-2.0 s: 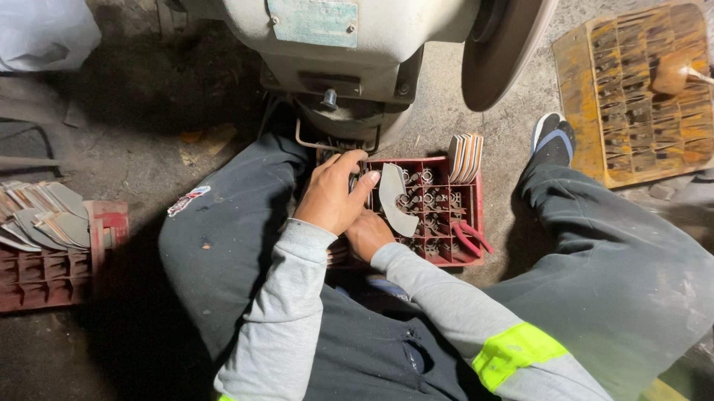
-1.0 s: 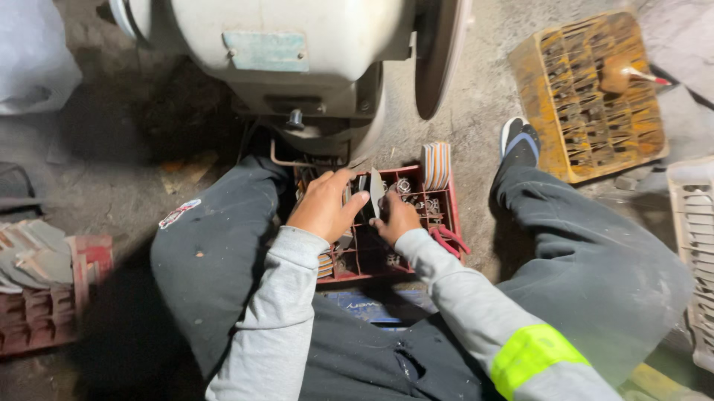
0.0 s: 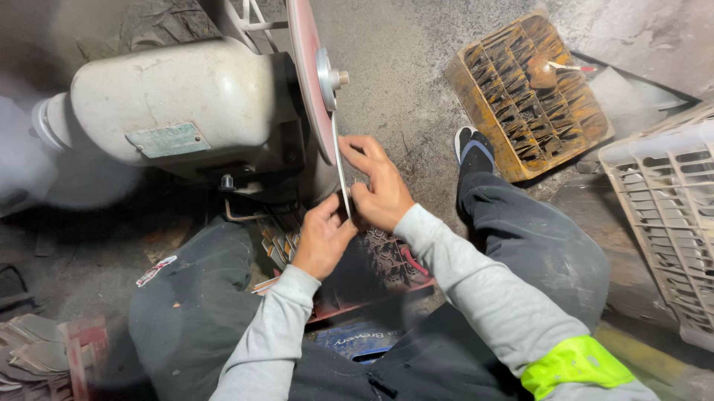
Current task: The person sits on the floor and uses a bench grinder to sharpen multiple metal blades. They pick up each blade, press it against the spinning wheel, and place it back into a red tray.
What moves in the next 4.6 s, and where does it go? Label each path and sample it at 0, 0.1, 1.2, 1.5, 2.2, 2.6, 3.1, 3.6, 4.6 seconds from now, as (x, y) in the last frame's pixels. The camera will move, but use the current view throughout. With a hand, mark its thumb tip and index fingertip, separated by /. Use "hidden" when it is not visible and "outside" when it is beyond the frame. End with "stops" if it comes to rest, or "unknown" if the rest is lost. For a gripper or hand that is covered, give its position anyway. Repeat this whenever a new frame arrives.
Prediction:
curved gray metal blade: (340, 165) (339, 177) (347, 220) (336, 160) (350, 203) (334, 143) (339, 195) (332, 145) (332, 144)
left hand: (361, 221)/(361, 196) (362, 236)/(363, 209) (360, 264)/(349, 233) (362, 220)/(363, 193) (361, 255)/(347, 219) (351, 189)/(355, 174) (364, 250)/(361, 223) (352, 195)/(355, 177) (354, 200)/(356, 176)
right hand: (363, 185)/(337, 143) (368, 200)/(340, 159) (386, 234)/(356, 203) (367, 185)/(344, 148) (385, 215)/(357, 193) (354, 161)/(333, 113) (373, 219)/(345, 179) (354, 161)/(331, 120) (355, 159)/(335, 114)

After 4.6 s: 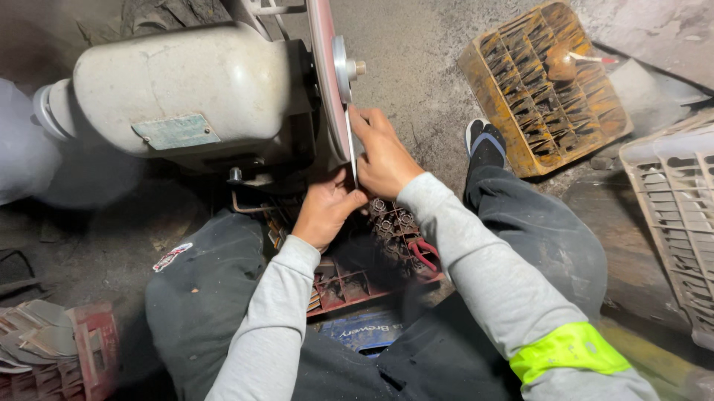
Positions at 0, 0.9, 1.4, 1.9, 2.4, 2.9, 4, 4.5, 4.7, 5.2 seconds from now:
curved gray metal blade: (351, 147) (353, 136) (375, 197) (384, 204) (357, 153) (360, 196) (354, 200) (351, 165) (353, 208) (373, 212)
left hand: (366, 199)/(369, 173) (364, 175)/(363, 164) (389, 247)/(381, 225) (389, 250)/(358, 190) (358, 183)/(364, 163) (371, 238)/(344, 196) (359, 237)/(344, 191) (362, 199)/(366, 175) (367, 246)/(351, 204) (345, 232)/(332, 186)
right hand: (368, 156)/(348, 108) (366, 150)/(350, 107) (389, 230)/(364, 187) (407, 183)/(399, 164) (373, 155)/(350, 108) (405, 200)/(375, 171) (397, 189)/(378, 170) (373, 168)/(348, 124) (394, 189)/(371, 171) (405, 202)/(400, 200)

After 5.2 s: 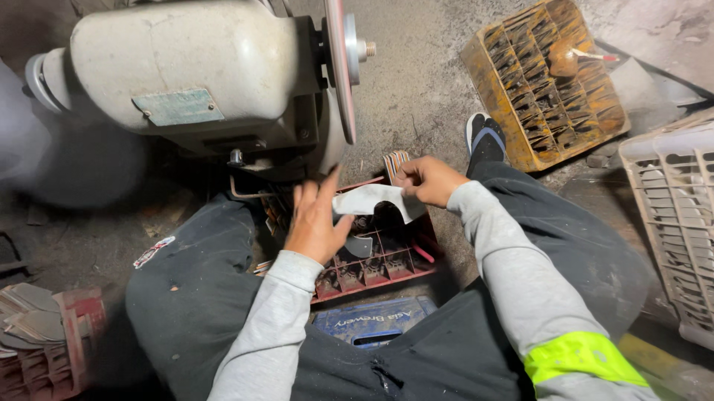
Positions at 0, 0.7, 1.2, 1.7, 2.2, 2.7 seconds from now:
curved gray metal blade: (379, 196) (400, 213) stops
orange-edged metal blade: hidden (337, 210) (367, 203) (368, 157) (362, 164) (358, 134)
left hand: (349, 218)/(336, 170) (344, 226)/(334, 191) (361, 232)/(364, 209) (382, 208)/(383, 190) (385, 216)/(380, 190) (373, 181)/(375, 164)
right hand: (407, 191)/(402, 189) (353, 246)/(349, 233) (400, 191)/(390, 177) (386, 155)/(377, 115) (398, 181)/(368, 138) (379, 151)/(360, 104)

